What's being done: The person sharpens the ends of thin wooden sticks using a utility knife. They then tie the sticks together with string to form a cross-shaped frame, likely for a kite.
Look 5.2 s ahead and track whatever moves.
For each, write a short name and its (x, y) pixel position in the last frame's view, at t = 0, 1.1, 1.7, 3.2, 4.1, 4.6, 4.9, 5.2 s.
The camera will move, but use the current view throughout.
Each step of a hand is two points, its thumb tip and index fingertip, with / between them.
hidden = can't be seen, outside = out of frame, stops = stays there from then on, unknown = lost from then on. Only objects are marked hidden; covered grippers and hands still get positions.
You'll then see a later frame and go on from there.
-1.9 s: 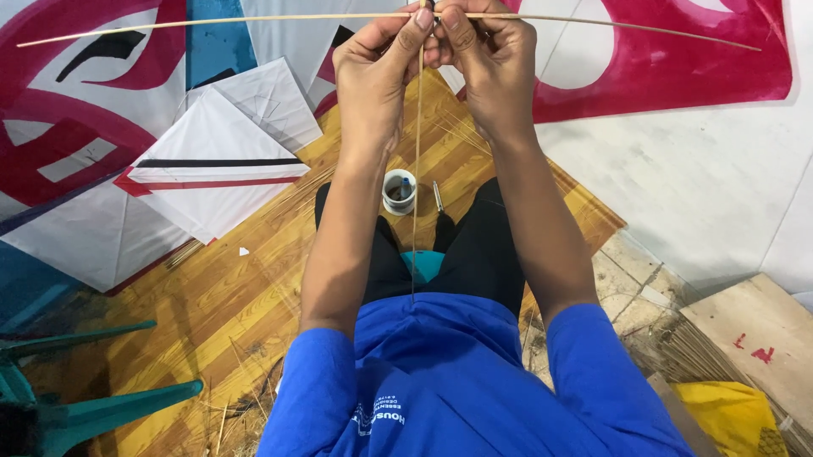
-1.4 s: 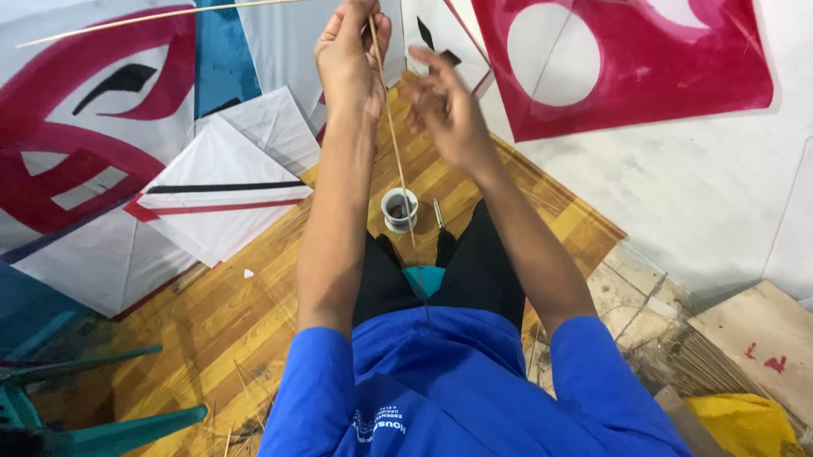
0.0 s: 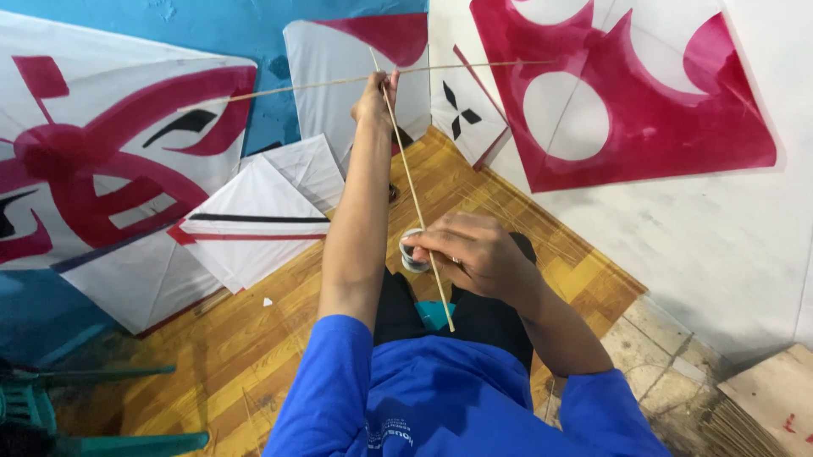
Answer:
crossed bamboo sticks (kite frame): (381, 76) (378, 82) (381, 85) (372, 90) (449, 179) (443, 179) (440, 175) (416, 119)
left hand: (385, 69)/(382, 82) (385, 62)/(384, 69) (376, 70)/(375, 74) (367, 53)/(362, 57) (453, 183)/(445, 166) (447, 183)/(440, 169) (442, 176)/(439, 165) (416, 115)/(421, 126)
right hand: (418, 251)/(406, 238) (405, 237)/(395, 223) (409, 235)/(398, 221) (450, 275)/(426, 241) (471, 177)/(472, 175) (460, 178)/(464, 176) (454, 172)/(456, 169) (448, 160)/(445, 135)

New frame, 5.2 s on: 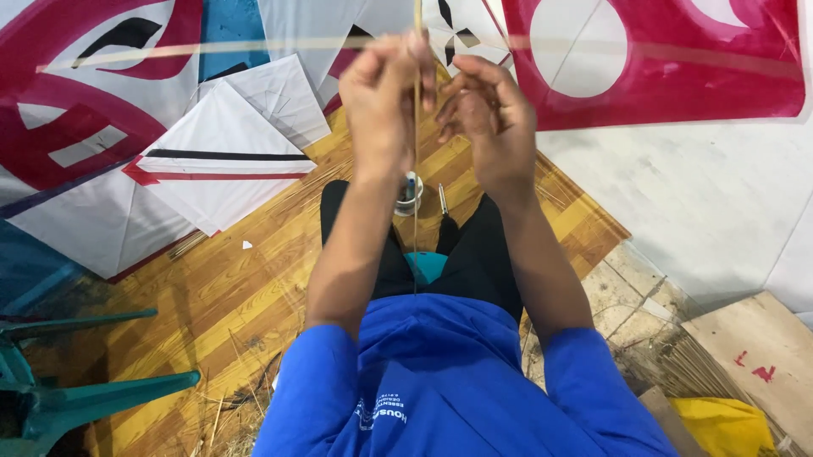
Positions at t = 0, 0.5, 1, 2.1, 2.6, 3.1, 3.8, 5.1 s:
crossed bamboo sticks (kite frame): (418, 46) (378, 23) (383, 22) (383, 24) (372, 26) (406, 98) (441, 171) (352, 158)
right hand: (455, 103)/(453, 69) (390, 219)/(386, 214) (421, 247)/(412, 228) (419, 255)/(404, 231) (412, 274)/(411, 266) (447, 201)/(442, 178) (446, 171)/(448, 160) (540, 204)/(539, 206)

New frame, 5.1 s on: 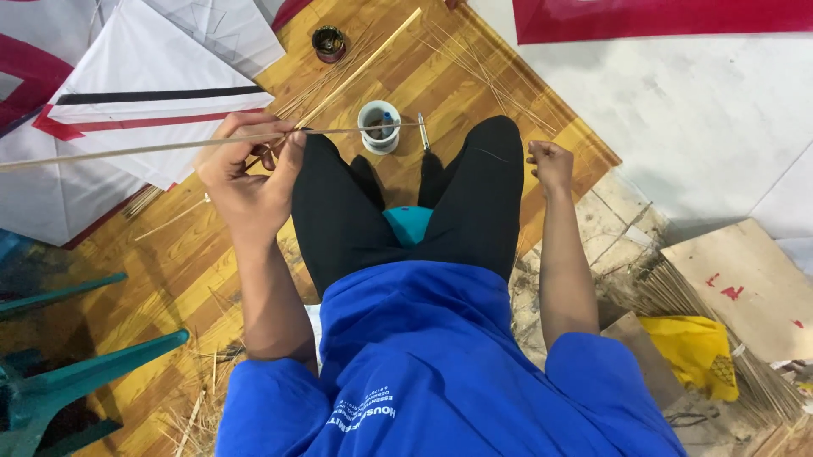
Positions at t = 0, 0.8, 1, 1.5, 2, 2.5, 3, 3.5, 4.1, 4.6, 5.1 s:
crossed bamboo sticks (kite frame): (300, 128) (305, 127) (307, 125) (308, 122) (319, 114) (333, 107) (298, 106) (346, 102) (351, 108) (360, 114) (350, 112)
left hand: (299, 128)/(294, 125) (305, 121)/(302, 125) (307, 123)/(303, 133) (310, 120)/(305, 137) (322, 114)/(318, 124) (337, 108)/(335, 121) (301, 106)/(300, 116) (350, 107)/(347, 117) (357, 113)/(353, 116) (365, 118)/(363, 119) (357, 118)/(355, 123)
right hand: (531, 142)/(529, 144) (547, 110)/(544, 120) (525, 154)/(531, 167) (531, 135)/(525, 140) (545, 83)/(538, 92) (479, 87)/(478, 94) (403, 61)/(406, 65) (370, 104)/(376, 102) (391, 99)/(359, 80) (397, 109)/(351, 94) (412, 86)/(381, 92)

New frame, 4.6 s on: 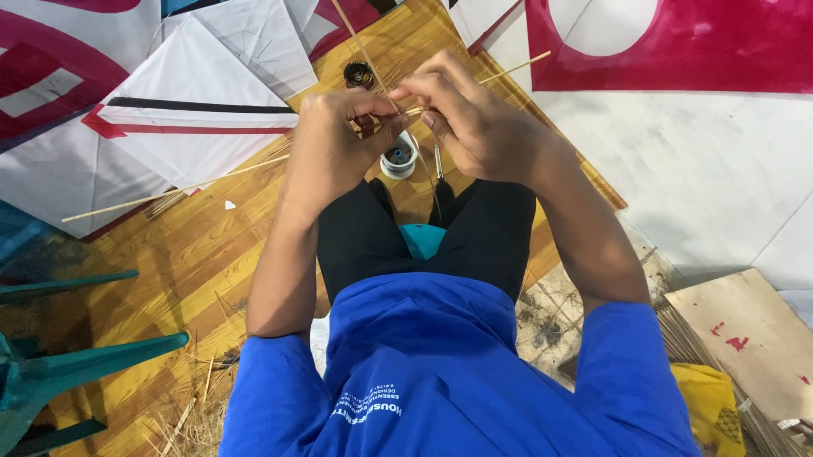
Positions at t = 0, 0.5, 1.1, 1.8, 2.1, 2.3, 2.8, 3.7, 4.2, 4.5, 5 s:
crossed bamboo sticks (kite frame): (400, 114) (390, 114) (389, 116) (394, 121) (397, 122) (399, 124) (402, 124) (402, 125) (381, 116) (403, 137) (427, 150)
left hand: (403, 121)/(401, 121) (395, 120)/(393, 124) (393, 120)/(391, 127) (398, 129)/(402, 132) (403, 128)/(400, 133) (386, 136)/(399, 135) (402, 132)/(404, 136) (404, 133)/(402, 138) (381, 121)/(378, 129) (399, 141)/(397, 143) (428, 153)/(425, 155)
right hand: (433, 113)/(397, 94) (447, 95)/(420, 97) (442, 91)/(421, 86) (409, 116)/(401, 109) (409, 123)/(404, 115) (409, 124)/(405, 115) (411, 124)/(405, 114) (413, 125)/(406, 116) (447, 111)/(441, 101) (472, 68)/(472, 66) (479, 53)/(466, 56)

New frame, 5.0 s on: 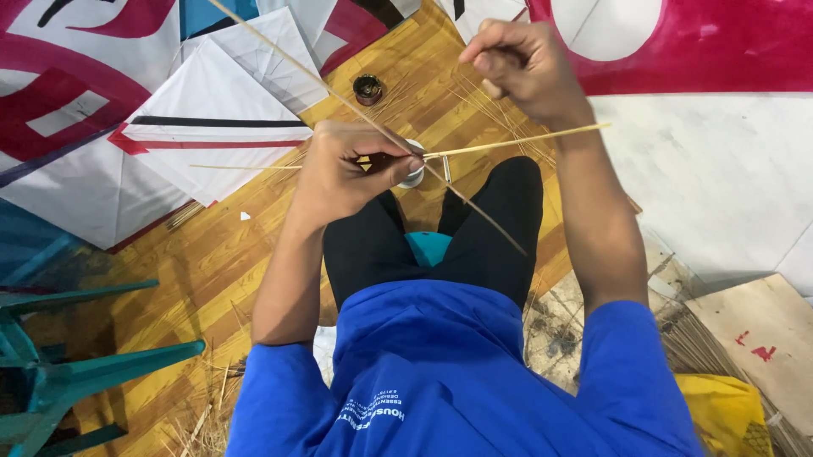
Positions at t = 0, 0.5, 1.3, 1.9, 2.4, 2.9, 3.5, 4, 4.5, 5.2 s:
crossed bamboo sticks (kite frame): (422, 157) (395, 137) (376, 88) (379, 95) (367, 80) (351, 109) (423, 175) (421, 171) (360, 81) (389, 155)
thin string: (445, 108) (414, 137) hidden hidden hidden (407, 116) (435, 107) (411, 142) (380, 135) (434, 113)
left hand: (423, 160)/(421, 162) (395, 137)/(394, 137) (374, 88)/(374, 99) (378, 93)/(378, 106) (369, 85)/(368, 91) (359, 113)/(354, 113) (421, 183)/(418, 177) (414, 175)/(416, 166) (360, 83)/(354, 87) (391, 161)/(382, 162)
right hand: (473, 64)/(461, 66) (433, 133)/(430, 131) (440, 158)/(441, 115) (487, 125)/(457, 112) (450, 142)/(431, 135) (469, 122)/(461, 111) (437, 42)/(428, 43) (398, 115)/(388, 115) (403, 179)/(395, 179) (477, 90)/(473, 74)

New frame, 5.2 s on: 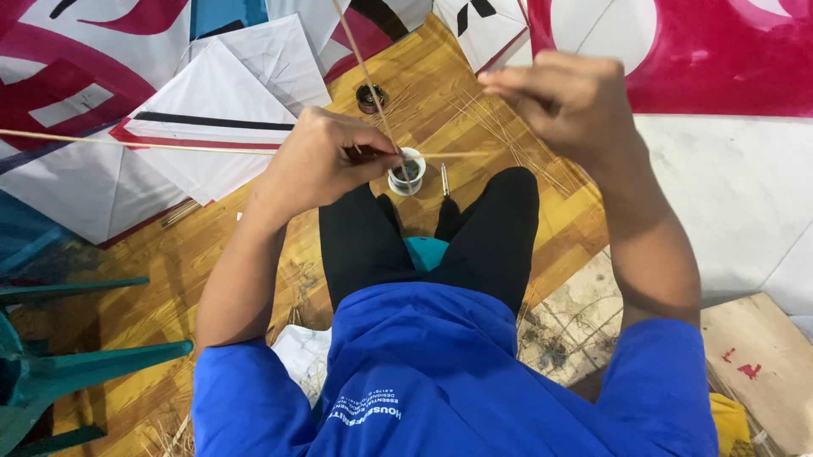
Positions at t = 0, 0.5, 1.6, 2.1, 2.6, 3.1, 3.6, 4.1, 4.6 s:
crossed bamboo sticks (kite frame): (400, 155) (432, 169) (406, 160) (451, 198) (426, 146) (391, 144) (420, 178) (435, 162) (408, 125)
thin string: (445, 118) hidden (457, 131) (450, 140) (444, 148) (439, 157) (461, 140) (449, 150) (436, 159)
left hand: (402, 161)/(394, 162) (429, 177)/(429, 168) (402, 162)/(404, 162) (447, 200)/(446, 194) (427, 152)/(422, 148) (385, 149)/(388, 145) (419, 183)/(418, 178) (435, 172)/(430, 163) (407, 128)/(405, 128)
right hand: (487, 98)/(484, 83) (418, 132)/(411, 129) (506, 108)/(503, 104) (440, 118)/(430, 117) (431, 207)/(427, 209) (492, 175)/(482, 171) (507, 108)/(500, 102) (431, 148)/(429, 152) (471, 194)/(464, 192)

